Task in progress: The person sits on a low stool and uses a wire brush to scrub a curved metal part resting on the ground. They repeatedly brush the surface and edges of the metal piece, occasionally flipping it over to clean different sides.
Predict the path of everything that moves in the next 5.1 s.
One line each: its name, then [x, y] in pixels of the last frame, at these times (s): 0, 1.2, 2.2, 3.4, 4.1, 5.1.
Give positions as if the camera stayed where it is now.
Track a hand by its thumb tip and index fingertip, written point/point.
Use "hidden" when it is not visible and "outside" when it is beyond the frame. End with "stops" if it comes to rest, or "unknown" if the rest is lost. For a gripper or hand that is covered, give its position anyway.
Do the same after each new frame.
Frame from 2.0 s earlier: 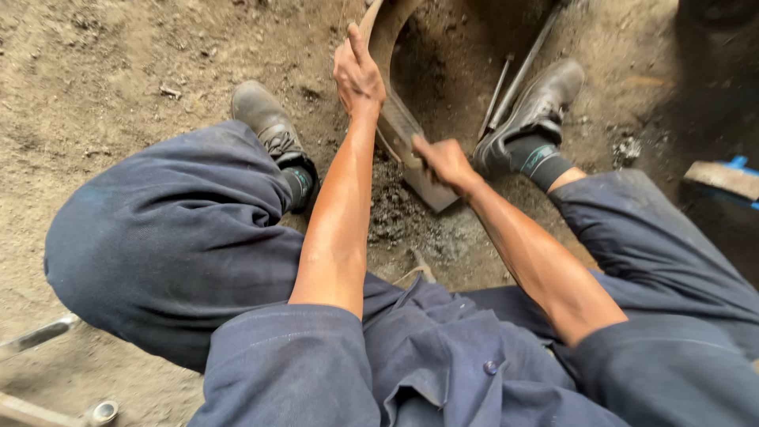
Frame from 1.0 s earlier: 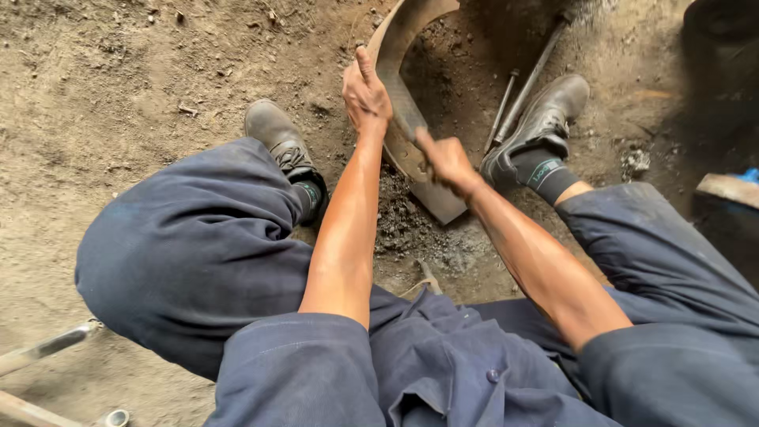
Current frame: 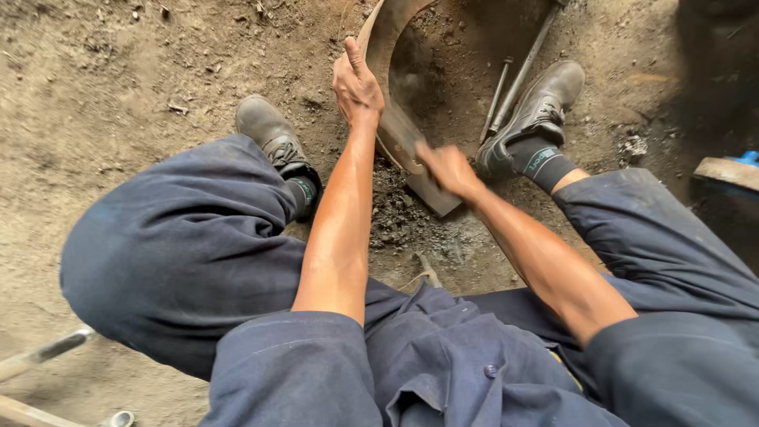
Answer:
wire brush: [410, 140] [417, 161] [408, 142] [413, 64] [405, 83] [402, 71]
left hand: [346, 46]/[359, 53] [339, 50]/[352, 37] [340, 48]/[356, 59] [339, 50]/[359, 63] [340, 54]/[358, 68] [344, 52]/[359, 58]
right hand: [420, 146]/[434, 173] [434, 170]/[446, 187] [423, 149]/[440, 178] [416, 78]/[421, 108] [426, 105]/[420, 101] [411, 109]/[409, 68]

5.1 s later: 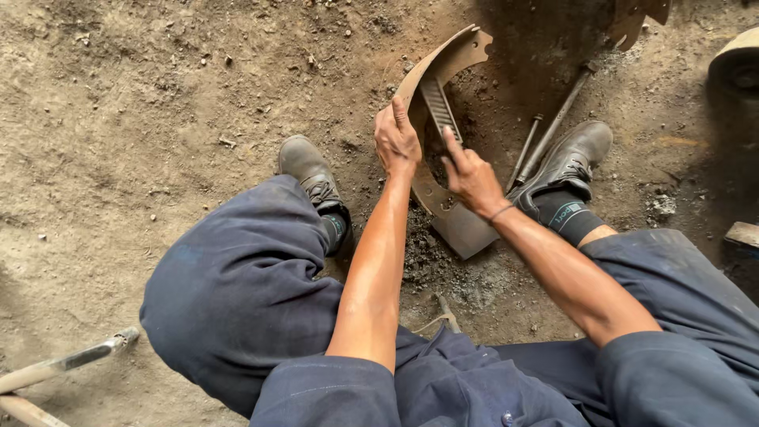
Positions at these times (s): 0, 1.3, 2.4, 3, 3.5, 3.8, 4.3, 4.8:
wire brush: [444, 121] [503, 111] [468, 80] [425, 162] [429, 169] [445, 113] [438, 126] [430, 133]
right hand: [447, 155]/[451, 119] [481, 133]/[502, 112] [464, 107]/[468, 84] [445, 181]/[426, 153] [453, 201]/[432, 176] [450, 142]/[448, 116] [446, 154]/[436, 127] [446, 174]/[433, 150]

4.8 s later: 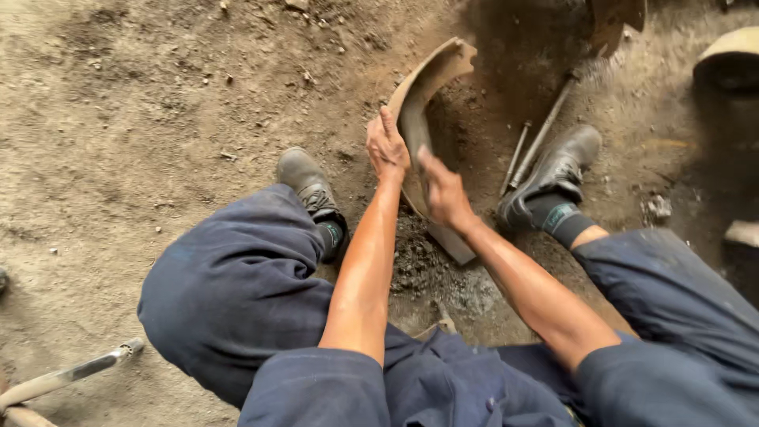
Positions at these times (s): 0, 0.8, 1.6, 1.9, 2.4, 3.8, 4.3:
wire brush: [419, 140] [438, 114] [432, 177] [432, 133] [428, 132] [420, 144] [449, 102]
right hand: [438, 177]/[422, 156] [462, 139]/[445, 120] [457, 195]/[445, 184] [457, 169]/[434, 144] [452, 161]/[433, 140] [438, 165]/[430, 143] [449, 125]/[447, 107]

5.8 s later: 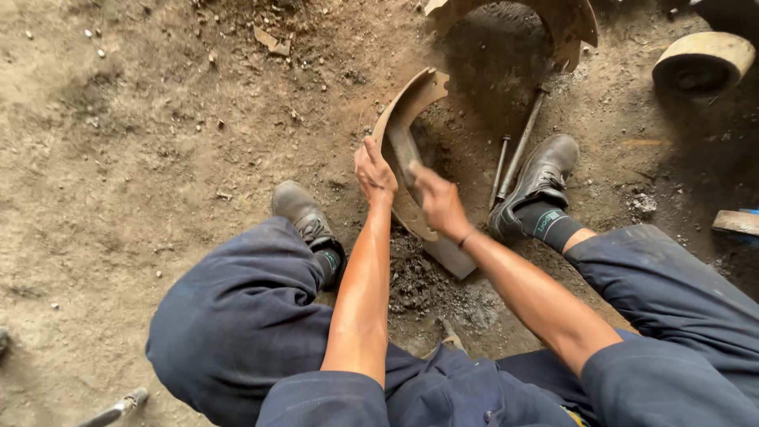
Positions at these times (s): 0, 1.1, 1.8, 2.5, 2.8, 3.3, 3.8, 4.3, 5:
curved rusty metal brake shoe: [391, 140] [395, 141] [395, 151] [388, 122] [382, 136] [447, 150] [462, 154] [429, 163] [408, 148]
wire brush: [409, 160] [408, 189] [437, 156] [431, 212] [449, 211] outside outside outside [598, 239]
left hand: [365, 140]/[373, 139] [365, 139]/[378, 135] [361, 140]/[373, 133] [380, 169]/[377, 162] [390, 166]/[360, 149] [472, 204]/[482, 160] [494, 216]/[516, 189] [426, 189]/[436, 158] [418, 174]/[404, 133]
right hand: [423, 183]/[411, 164] [419, 214]/[419, 189] [448, 174]/[435, 172] [447, 220]/[433, 211] [459, 227]/[452, 214] outside outside outside [610, 277]/[619, 236]

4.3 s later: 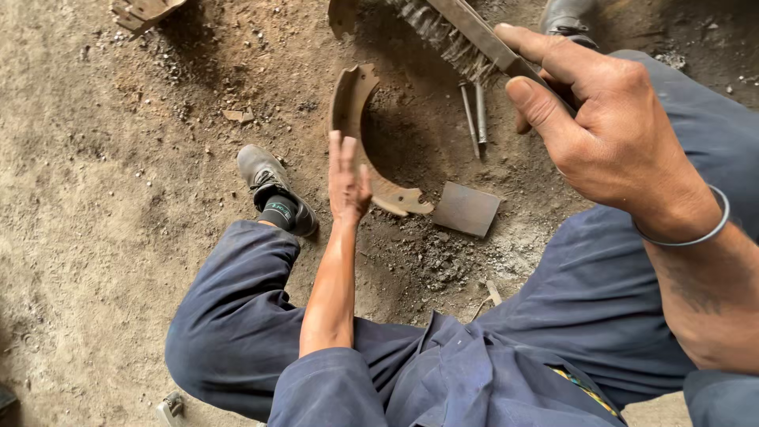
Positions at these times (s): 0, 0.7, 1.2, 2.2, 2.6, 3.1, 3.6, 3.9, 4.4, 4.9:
curved rusty metal brake shoe: [351, 142] [350, 139] [341, 153] [341, 158] [345, 162] [339, 154] [347, 158] stops
wire brush: [492, 47] [407, 125] [390, 57] [380, 113] [382, 123] [355, 147] [376, 143] [361, 121] [361, 117] [357, 100]
left hand: [365, 163]/[351, 135] [369, 155]/[341, 131] [332, 156]/[323, 149] [327, 158]/[332, 154] [329, 164]/[335, 160] [326, 166]/[333, 159] [329, 163]/[335, 158] stops
right hand: [509, 86]/[502, 27] [430, 148]/[427, 111] [392, 106]/[396, 110] [397, 137]/[407, 136] [400, 146]/[412, 142] [363, 180]/[359, 156] [389, 175]/[386, 156] [366, 144]/[364, 124] [365, 142]/[367, 123] [358, 116]/[356, 98]

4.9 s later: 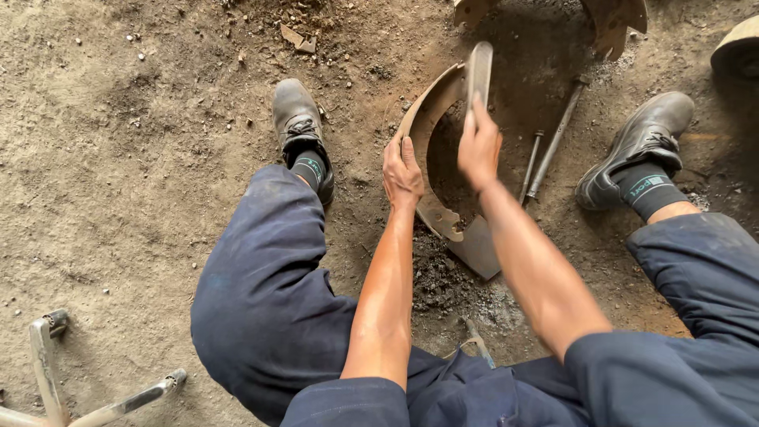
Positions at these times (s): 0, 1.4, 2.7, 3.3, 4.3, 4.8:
wire brush: [478, 90] [476, 73] [470, 110] [465, 91] [452, 140] [443, 183]
right hand: [470, 107]/[476, 85] [466, 103]/[473, 81] [461, 132]/[467, 108] [458, 118]/[464, 94] [471, 164]/[456, 158] [480, 208]/[447, 190]

